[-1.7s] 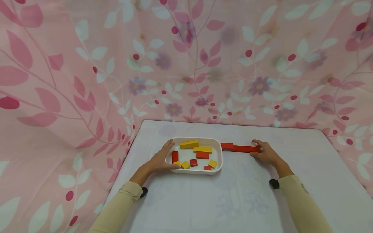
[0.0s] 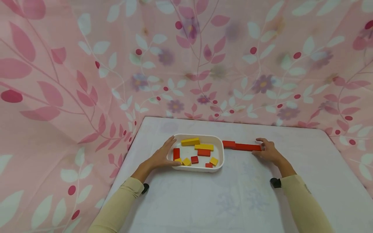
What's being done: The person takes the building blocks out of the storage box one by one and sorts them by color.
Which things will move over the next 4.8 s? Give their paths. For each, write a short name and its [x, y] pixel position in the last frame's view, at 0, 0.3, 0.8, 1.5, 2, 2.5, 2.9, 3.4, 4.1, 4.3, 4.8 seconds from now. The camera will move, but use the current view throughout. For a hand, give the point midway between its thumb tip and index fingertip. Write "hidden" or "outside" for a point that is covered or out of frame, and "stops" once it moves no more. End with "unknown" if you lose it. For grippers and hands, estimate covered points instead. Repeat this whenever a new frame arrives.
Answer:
right hand: [254, 146] [257, 140] [242, 134] [213, 142] [205, 146] [198, 151] [197, 155] [198, 156] [200, 156] [200, 158] [197, 156]

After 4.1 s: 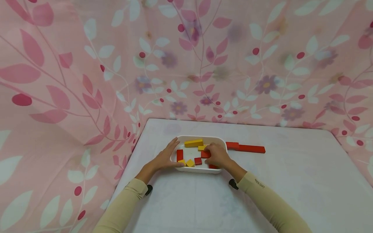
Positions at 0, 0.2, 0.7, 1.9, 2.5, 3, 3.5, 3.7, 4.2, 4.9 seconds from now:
orange-red rectangular block: [206, 155] [206, 156] [205, 155] [206, 154] [218, 151] [238, 150] [255, 149] [261, 150] [273, 150] [272, 150]
right hand: [203, 158] [204, 159] [200, 157] [200, 156] [211, 153] [232, 150] [250, 151] [256, 150] [267, 151] [268, 151]

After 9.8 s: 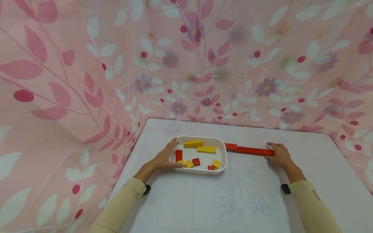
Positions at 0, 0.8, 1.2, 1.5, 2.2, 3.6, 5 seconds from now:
right hand: [266, 152] [261, 143] [248, 143] [240, 144] [219, 150] [195, 152] [184, 154]

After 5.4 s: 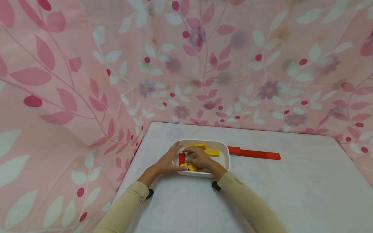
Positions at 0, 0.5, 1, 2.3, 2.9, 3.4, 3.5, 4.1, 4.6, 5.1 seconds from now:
red rectangular block: [182, 159] [182, 159] [183, 160] [184, 160] [184, 161] [184, 158] [184, 158] [187, 154] [192, 152] [199, 150]
right hand: [183, 158] [181, 158] [182, 160] [182, 162] [182, 163] [180, 161] [181, 161] [184, 155] [188, 153] [196, 151]

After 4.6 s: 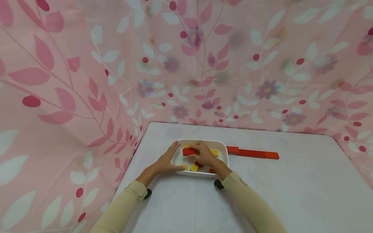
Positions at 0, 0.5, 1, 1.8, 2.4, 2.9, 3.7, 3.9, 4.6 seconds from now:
red rectangular block: [190, 151] [198, 149] [207, 145] [236, 142] [259, 146] [275, 148] [287, 156] stops
right hand: [187, 153] [194, 151] [205, 146] [235, 145] [258, 149] [275, 151] [287, 159] [288, 160] [285, 159]

